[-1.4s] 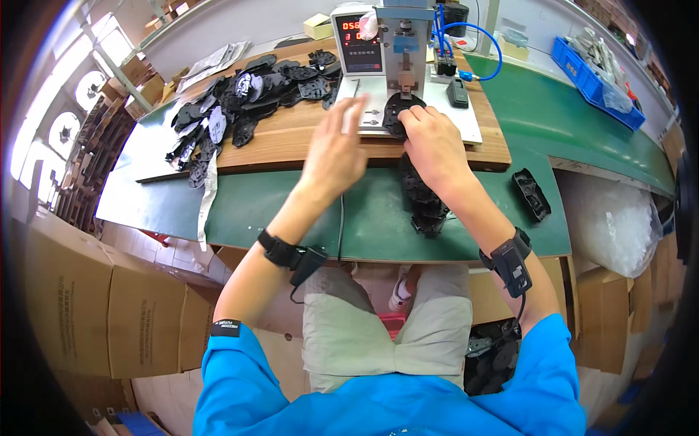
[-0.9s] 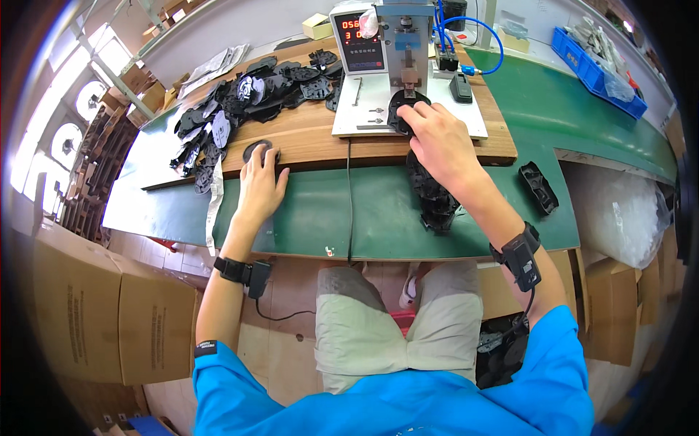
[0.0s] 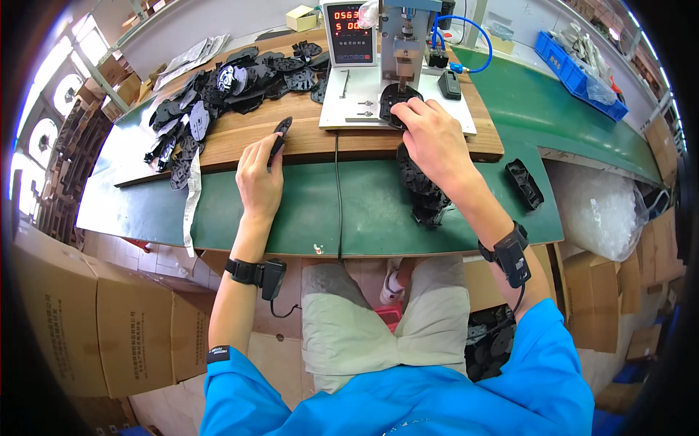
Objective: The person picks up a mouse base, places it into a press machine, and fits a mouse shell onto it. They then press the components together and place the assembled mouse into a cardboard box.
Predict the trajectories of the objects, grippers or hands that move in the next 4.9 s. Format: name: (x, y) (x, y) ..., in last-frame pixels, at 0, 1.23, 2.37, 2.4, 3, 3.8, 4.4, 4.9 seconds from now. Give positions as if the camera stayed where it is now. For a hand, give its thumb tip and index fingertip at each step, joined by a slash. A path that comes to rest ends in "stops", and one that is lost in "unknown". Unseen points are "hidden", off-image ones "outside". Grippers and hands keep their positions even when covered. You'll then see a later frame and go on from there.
black plastic mouse base: (399, 105) (415, 168) stops
black plastic mouse base: (280, 140) (398, 103) (396, 105) (395, 105) (401, 104) (454, 175) (441, 183) (440, 185)
black plastic mouse base: hidden hidden (296, 105) (295, 106) (267, 114) (395, 98) (401, 102) (400, 104)
left hand: (277, 150)/(276, 133) (385, 127)/(403, 97) (289, 125)/(289, 112) (289, 124)/(289, 111) (261, 113)/(254, 107) (383, 124)/(404, 106) (393, 132)/(413, 112) (394, 130)/(408, 92)
right hand: (411, 127)/(398, 114) (446, 164)/(444, 137) (408, 128)/(407, 118) (408, 128)/(407, 118) (412, 130)/(409, 115) (467, 205)/(466, 174) (453, 212)/(452, 180) (429, 147)/(429, 112)

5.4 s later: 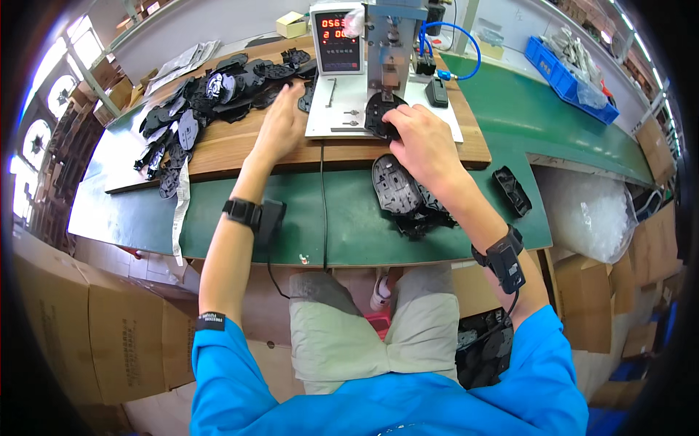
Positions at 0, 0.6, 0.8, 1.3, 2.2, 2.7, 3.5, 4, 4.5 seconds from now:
black plastic mouse base: (384, 114) (390, 115) (390, 114) (392, 116) (435, 186) stops
black plastic mouse base: (306, 99) (286, 119) (282, 126) (275, 121) (282, 127) (370, 114) (392, 113) stops
left hand: (292, 114)/(301, 87) (288, 135)/(298, 111) (296, 147)/(299, 120) (279, 125)/(275, 119) (287, 138)/(286, 121) (343, 140)/(368, 119) (376, 143)/(401, 121) (379, 138)/(401, 117) (382, 133)/(398, 109)
right hand: (396, 141)/(392, 125) (408, 141)/(399, 123) (409, 140)/(400, 122) (408, 141)/(401, 122) (459, 207)/(460, 177) (462, 193)/(462, 171) unknown

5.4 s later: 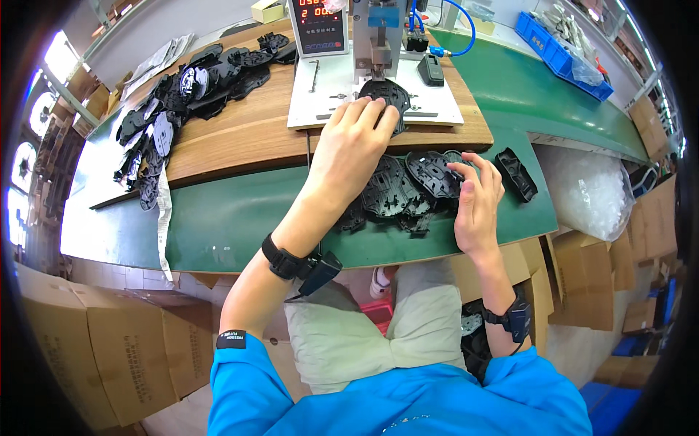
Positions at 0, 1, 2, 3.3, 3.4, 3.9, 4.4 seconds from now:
black plastic mouse base: (383, 105) (406, 120) (443, 144) (445, 156) (446, 147) (402, 102) (376, 114)
left hand: (375, 132)/(389, 109) (387, 149)/(405, 137) (383, 117)/(382, 83) (321, 84)/(343, 100) (301, 77)/(327, 104) (265, 103)/(251, 78) (313, 104)/(329, 98)
right hand: (465, 181)/(453, 167) (476, 178)/(459, 165) (457, 171)/(462, 151) (464, 168)/(473, 148) (465, 158)/(471, 141) (417, 115)/(403, 92) (401, 127)/(394, 104)

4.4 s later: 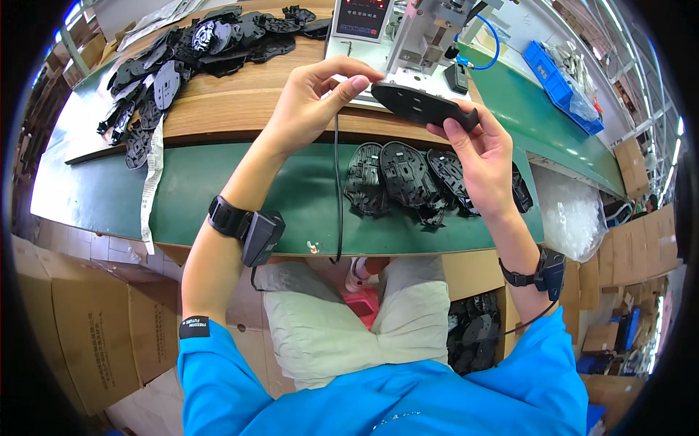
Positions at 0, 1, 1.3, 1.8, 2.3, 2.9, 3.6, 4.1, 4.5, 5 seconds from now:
black plastic mouse base: (424, 107) (448, 102) (437, 84) (435, 87) (438, 90) (431, 86) (413, 89) stops
left hand: (368, 82)/(379, 80) (319, 45)/(336, 72) (310, 49)/(323, 44) (313, 53)/(330, 48) (321, 57)/(337, 55) (326, 68)/(337, 71) (307, 73)/(314, 78) (267, 82)/(255, 52) (273, 88)/(268, 69) (299, 94)/(304, 69)
right hand: (446, 124)/(442, 102) (464, 124)/(454, 102) (453, 100)/(440, 84) (452, 103)/(437, 87) (453, 106)/(437, 90) (444, 107)/(430, 88) (419, 112)/(409, 102) (427, 118)/(412, 99) stops

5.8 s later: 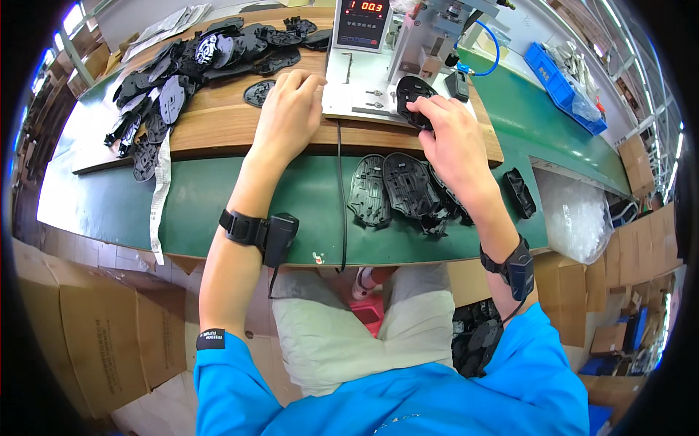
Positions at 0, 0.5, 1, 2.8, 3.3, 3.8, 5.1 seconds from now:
black plastic mouse base: (416, 102) (385, 129) (462, 135) (459, 78) (459, 70) stops
black plastic mouse base: (265, 94) (265, 94) (280, 94) (302, 87) stops
left hand: (313, 93)/(323, 80) (356, 88)/(362, 90) (301, 103)/(292, 86) (302, 108)/(305, 92) (304, 105)/(307, 89) (306, 104)/(307, 87) (299, 96)/(301, 79)
right hand: (429, 129)/(416, 110) (408, 163)/(393, 146) (470, 164)/(465, 134) (459, 58)/(466, 56) (441, 80)/(474, 59) (439, 79)/(472, 54) (442, 85)/(466, 57)

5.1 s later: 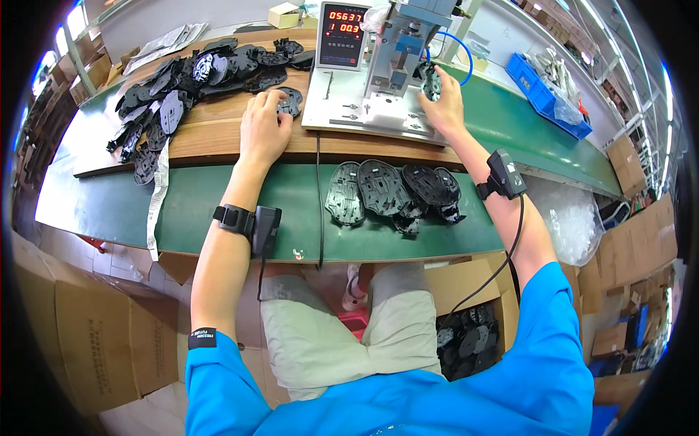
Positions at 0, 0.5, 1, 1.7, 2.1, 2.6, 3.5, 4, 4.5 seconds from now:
black plastic mouse base: (428, 81) (429, 190) hidden hidden hidden hidden hidden hidden hidden
stack of black mouse bases: (396, 195) (396, 195) (394, 216) (396, 233) (402, 234) (395, 233) (429, 226) (506, 325) (474, 354)
left hand: (282, 112)/(284, 96) (291, 109)/(302, 101) (373, 259)/(374, 213) (353, 261)/(403, 227) (365, 257)/(409, 232) (360, 234)/(392, 223) (397, 218)/(420, 205) (489, 331)/(503, 311) (470, 340)/(474, 323)
right hand: (415, 96)/(437, 69) (423, 217)/(429, 178) (417, 262)/(425, 225) (414, 273)/(414, 224) (426, 258)/(420, 233) (417, 257)/(418, 235) (462, 253)/(465, 239) (507, 349)/(519, 331) (479, 366)/(485, 369)

